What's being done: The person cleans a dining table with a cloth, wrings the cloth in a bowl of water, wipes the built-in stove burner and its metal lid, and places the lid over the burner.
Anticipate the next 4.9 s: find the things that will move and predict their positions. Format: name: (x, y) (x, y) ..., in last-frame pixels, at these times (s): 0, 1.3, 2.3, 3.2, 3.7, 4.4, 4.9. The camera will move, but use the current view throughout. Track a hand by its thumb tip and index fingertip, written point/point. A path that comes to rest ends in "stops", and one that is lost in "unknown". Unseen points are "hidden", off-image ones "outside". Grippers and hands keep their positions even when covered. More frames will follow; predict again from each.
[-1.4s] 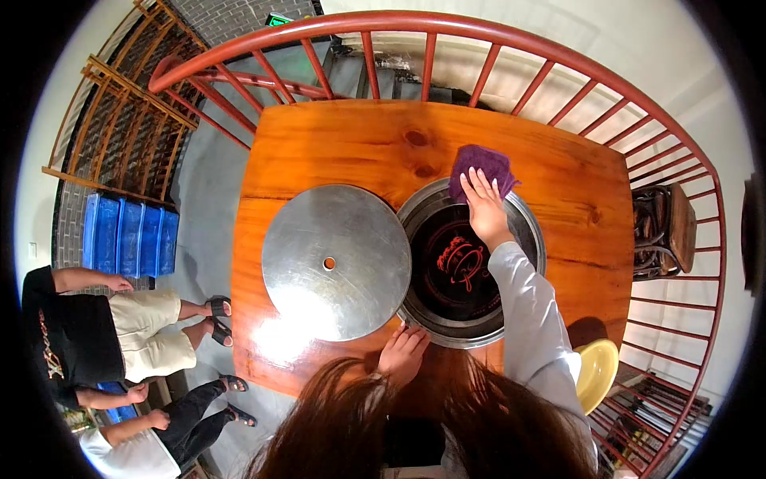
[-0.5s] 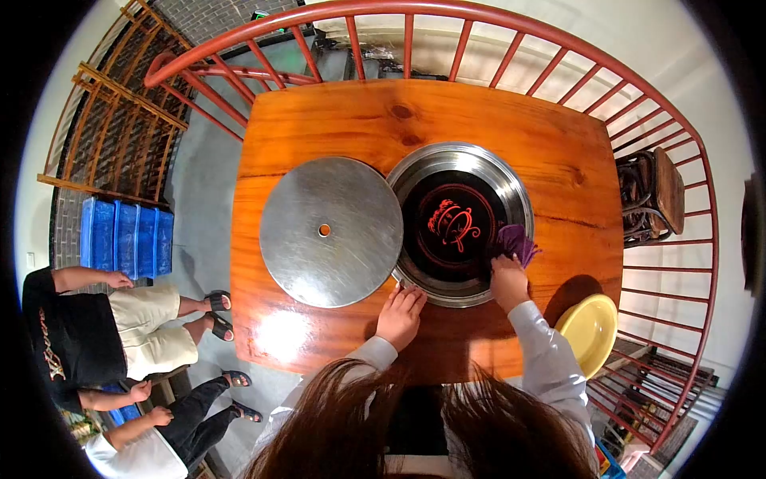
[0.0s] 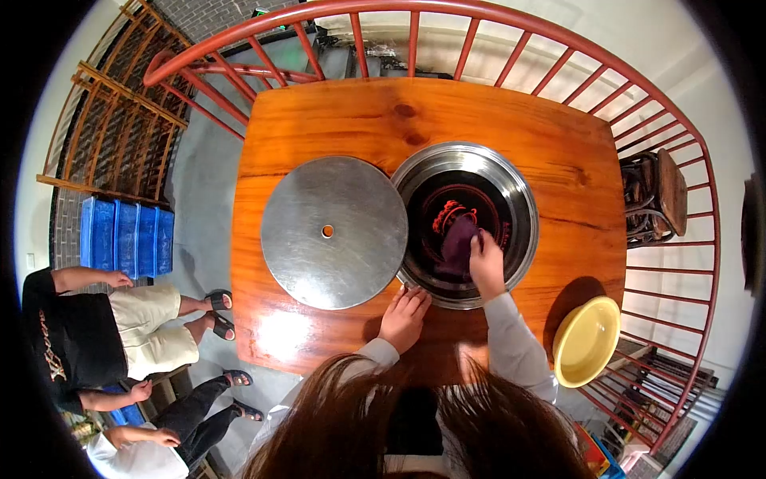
purple cloth: (458, 245) (481, 261) (466, 351) (420, 243) (421, 258) (522, 311) (491, 235)
round metal lid: (329, 231) (329, 231) (329, 231) (332, 232) (327, 230) (459, 286) (493, 334)
left hand: (420, 315)/(431, 296) (420, 317)/(431, 298) (439, 331)/(438, 324) (290, 275)/(292, 278) (281, 269)/(281, 268) (387, 320)/(388, 302) (419, 352)/(418, 332)
right hand: (476, 236)/(479, 231) (480, 290)/(473, 286) (502, 352)/(482, 334) (416, 236)/(419, 236) (407, 238)/(409, 230) (472, 356)/(489, 321) (464, 269)/(470, 224)

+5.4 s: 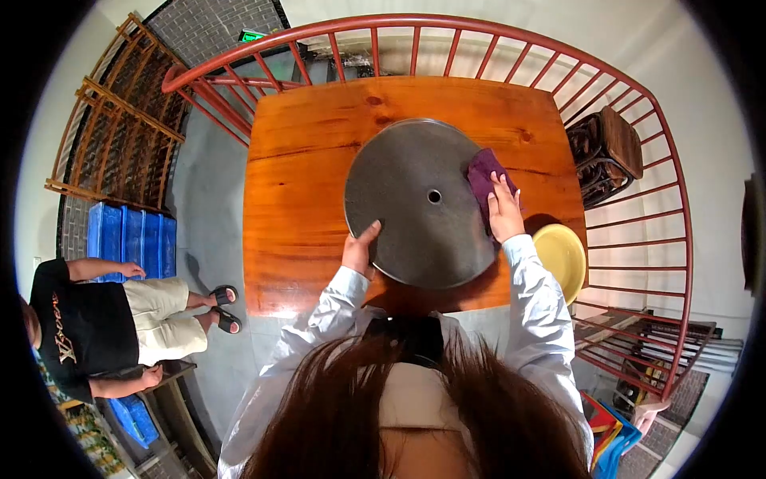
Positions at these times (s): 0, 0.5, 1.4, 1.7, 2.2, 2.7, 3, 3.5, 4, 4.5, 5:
purple cloth: (488, 182) (403, 225) (471, 195) (408, 230) (442, 237) (458, 241) (429, 241) (435, 211) (425, 195) stops
round metal lid: (431, 199) (412, 189) (417, 197) (417, 209) (404, 194) (402, 208) (412, 207) (425, 179) stops
left hand: (377, 223)/(378, 216) (362, 218)/(388, 212) (367, 227)/(378, 226) (366, 228)/(379, 225) (355, 221)/(366, 220) (353, 225)/(360, 225) (358, 225)/(369, 226) (383, 204)/(356, 184) (409, 209)/(398, 180) stops
right hand: (490, 197)/(492, 177) (391, 266)/(385, 241) (468, 211)/(469, 198) (403, 251)/(397, 239) (452, 254)/(445, 243) (442, 212)/(445, 213) (411, 219)/(414, 207) (419, 193)/(431, 185) (415, 184)/(426, 178) stops

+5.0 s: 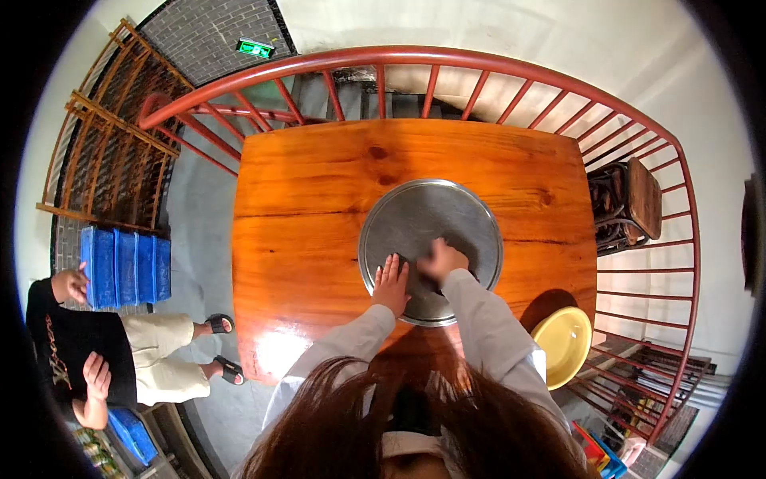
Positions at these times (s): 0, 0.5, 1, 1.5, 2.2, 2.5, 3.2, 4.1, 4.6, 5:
purple cloth: (430, 275) (437, 293) (437, 297) (434, 322) (471, 406) (471, 397) (456, 418) (449, 469) (504, 450) (555, 392)
left hand: (409, 295)/(406, 263) (393, 317)/(395, 303) (379, 343)/(380, 332) (386, 344)/(386, 339) (436, 323)/(430, 301) (467, 361)/(463, 355) (449, 413)/(451, 407) (439, 463)/(436, 451) (503, 439)/(504, 426) (549, 384)/(549, 370)
right hand: (422, 263)/(436, 251) (429, 282)/(438, 252) (428, 286)/(435, 255) (424, 306)/(437, 289) (482, 389)/(474, 385) (497, 397)/(488, 392) (465, 421)/(469, 408) (483, 474)/(476, 462) (521, 461)/(529, 449) (580, 395)/(579, 387)

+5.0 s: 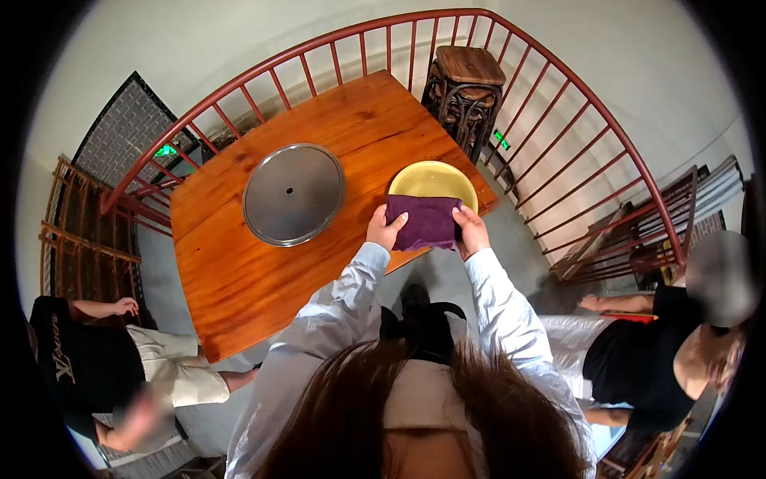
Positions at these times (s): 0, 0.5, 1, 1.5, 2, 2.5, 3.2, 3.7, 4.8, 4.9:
purple cloth: (424, 222) (432, 209) (427, 203) (421, 204) (425, 205) (431, 204) (432, 208) (437, 201) stops
left hand: (407, 216)/(400, 205) (414, 209)/(402, 196) (431, 231)/(421, 212) (435, 216)/(423, 207) (426, 215)/(409, 209) (415, 192)/(405, 202) (425, 201)/(402, 205) (407, 189)/(415, 195) (424, 190)/(409, 202) (423, 191)/(413, 206)
right hand: (455, 209)/(448, 203) (452, 199)/(450, 193) (434, 211)/(424, 197) (434, 215)/(421, 196) (436, 203)/(431, 194) (438, 197)/(428, 189) (439, 210)/(426, 199) (440, 188)/(428, 189) (429, 187)/(423, 189) (428, 186)/(424, 187)

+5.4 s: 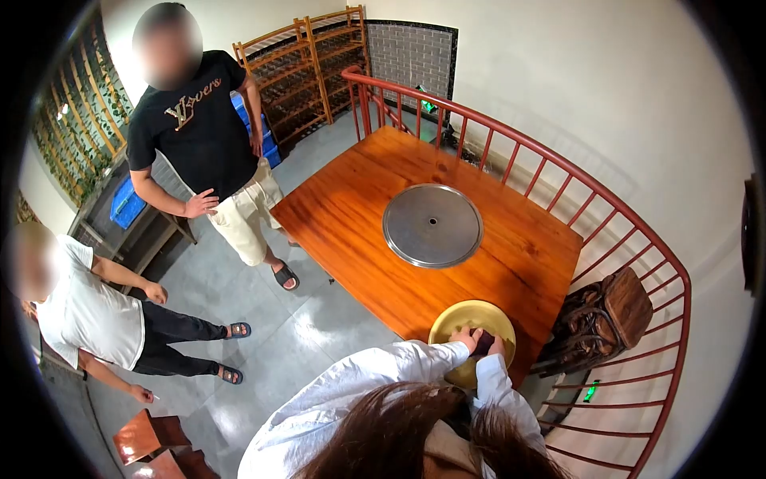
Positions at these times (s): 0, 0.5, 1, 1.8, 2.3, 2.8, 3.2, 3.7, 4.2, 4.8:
left hand: (482, 330)/(469, 330) (480, 333)/(470, 335) (484, 327)/(476, 346) (474, 331)/(466, 342) (476, 358)/(493, 327) (473, 347)/(489, 341) (470, 347)/(478, 333) (469, 347)/(469, 337) (469, 349)/(471, 342) (464, 349)/(490, 336)
right hand: (495, 333)/(491, 331) (496, 332)/(492, 331) (504, 329)/(493, 333) (502, 330)/(492, 332) (493, 335)/(488, 330) (471, 350)/(467, 346) (461, 346)/(464, 343) (473, 336)/(471, 339) (473, 337)/(474, 338) (464, 360)/(472, 360)

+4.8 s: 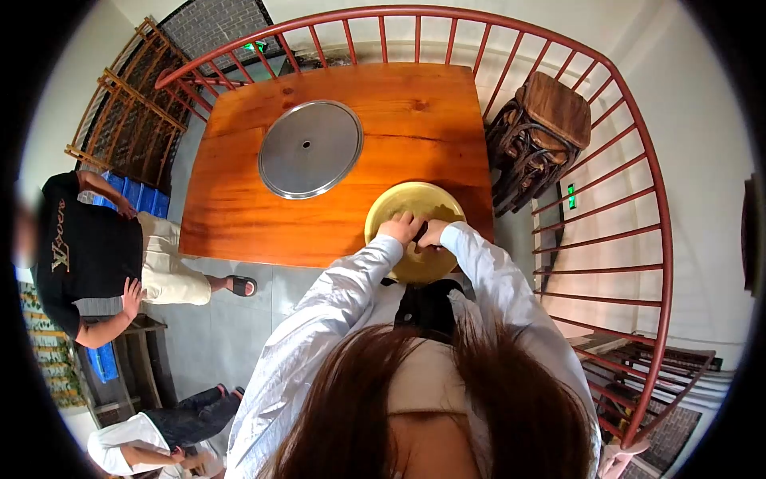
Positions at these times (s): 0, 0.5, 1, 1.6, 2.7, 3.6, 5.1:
purple cloth: (420, 232) (421, 235) (421, 241) (420, 238) (419, 235) (411, 215) (322, 250)
left hand: (409, 241)/(425, 213) (413, 239)/(415, 229) (416, 244)/(415, 235) (419, 243)/(417, 236) (420, 243)/(420, 235) (412, 210)/(412, 213) (297, 245)/(304, 237)
right hand: (417, 251)/(426, 246) (425, 243)/(430, 236) (426, 235)/(427, 232) (421, 226)/(424, 230) (420, 226)/(423, 227) (412, 233)/(417, 203) (327, 230)/(324, 226)

